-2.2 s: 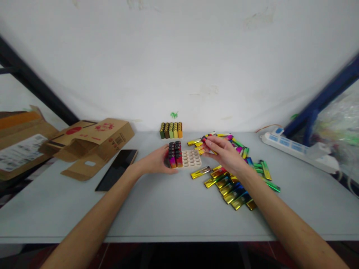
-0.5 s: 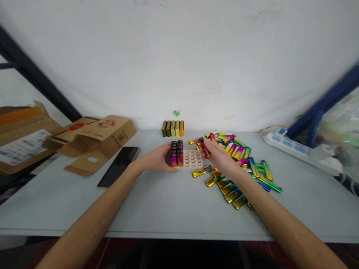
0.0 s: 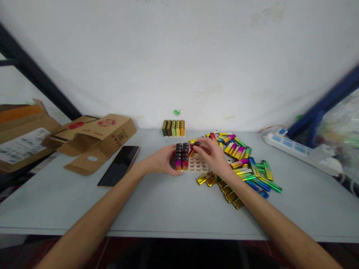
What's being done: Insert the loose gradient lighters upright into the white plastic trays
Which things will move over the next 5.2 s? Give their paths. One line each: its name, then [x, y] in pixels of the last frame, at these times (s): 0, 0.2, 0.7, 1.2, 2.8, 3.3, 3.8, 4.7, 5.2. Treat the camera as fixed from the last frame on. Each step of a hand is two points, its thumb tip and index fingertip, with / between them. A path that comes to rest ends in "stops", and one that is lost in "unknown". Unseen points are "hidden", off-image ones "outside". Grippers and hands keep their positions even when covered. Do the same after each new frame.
red-gold gradient lighter: [214, 139] [214, 139] [214, 139] [215, 140] [211, 148] [214, 147] [208, 146] [195, 152] [195, 153]
right hand: [193, 148]/[195, 144] [193, 149]/[193, 145] [200, 146]/[197, 145] [214, 143]/[212, 141] [207, 136]/[212, 152] [204, 141]/[214, 155] [204, 139]/[203, 148] [195, 151]/[195, 148] [197, 153]/[194, 151]

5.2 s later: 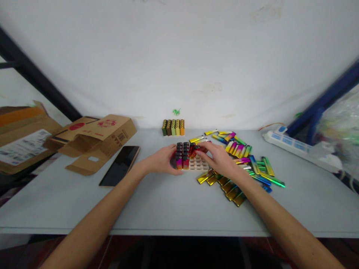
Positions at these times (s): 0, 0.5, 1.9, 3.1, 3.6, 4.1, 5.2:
red-gold gradient lighter: [233, 149] [233, 149] [217, 151] [213, 148] [214, 148] [201, 152] [194, 155]
right hand: [197, 152]/[194, 150] [196, 156]/[196, 159] [221, 152]/[220, 148] [203, 145]/[213, 158] [202, 143]/[211, 156] [199, 146]/[197, 150] [195, 154]/[195, 151]

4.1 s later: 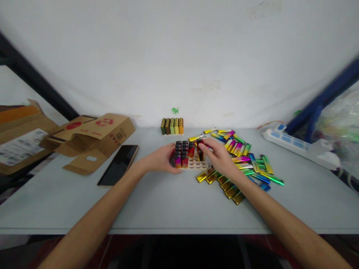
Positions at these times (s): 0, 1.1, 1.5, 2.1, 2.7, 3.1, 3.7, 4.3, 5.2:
red-gold gradient lighter: [200, 151] [193, 153] stops
magenta-gold gradient lighter: [205, 146] [205, 146] [205, 146] [205, 146] [204, 146] [216, 132] [217, 138] [212, 146] [205, 148]
right hand: [198, 145]/[196, 148] [194, 153]/[194, 150] [196, 152]/[199, 155] [225, 140]/[225, 133] [209, 149]/[208, 149] [221, 128]/[218, 132] [211, 133]/[210, 145] [208, 139]/[211, 150] [200, 144]/[203, 145]

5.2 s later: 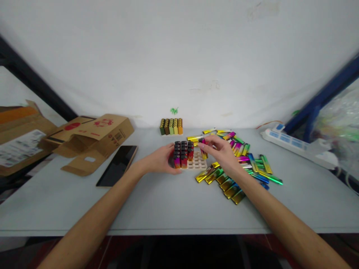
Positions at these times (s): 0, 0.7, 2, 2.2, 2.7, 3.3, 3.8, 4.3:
magenta-gold gradient lighter: [204, 149] [193, 158] stops
red-gold gradient lighter: [202, 143] [202, 143] [204, 147] [204, 145] [214, 139] [217, 142] [211, 146] [211, 144]
right hand: [198, 144]/[202, 145] [191, 159]/[193, 153] [207, 149]/[206, 147] [208, 145]/[207, 146] [214, 131]/[214, 133] [218, 127]/[211, 139] [208, 139]/[210, 150] [211, 131]/[206, 145]

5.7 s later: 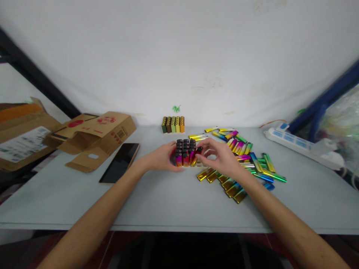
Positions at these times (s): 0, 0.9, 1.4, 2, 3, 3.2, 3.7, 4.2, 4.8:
magenta-gold gradient lighter: [242, 158] [242, 158] [242, 158] [238, 150] [221, 151] [219, 141] [216, 143] [215, 143] [215, 147]
right hand: [195, 157]/[196, 150] [190, 162]/[197, 161] [224, 150]/[225, 150] [241, 152]/[243, 151] [220, 153]/[221, 153] [217, 146]/[218, 144] [209, 145]/[211, 147] [214, 132]/[213, 150] [211, 140]/[215, 152]

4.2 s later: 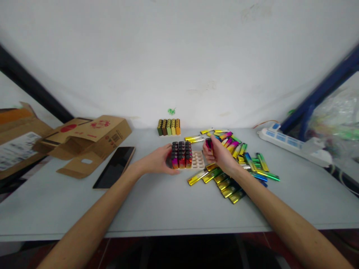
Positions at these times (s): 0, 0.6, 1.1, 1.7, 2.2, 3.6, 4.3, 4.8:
magenta-gold gradient lighter: [209, 145] [210, 149] [203, 148] [196, 147] [194, 149] stops
magenta-gold gradient lighter: [227, 143] [227, 143] [227, 143] [227, 143] [227, 143] [224, 137] [215, 141] [215, 145]
right hand: [208, 134]/[208, 151] [206, 142]/[210, 153] unknown

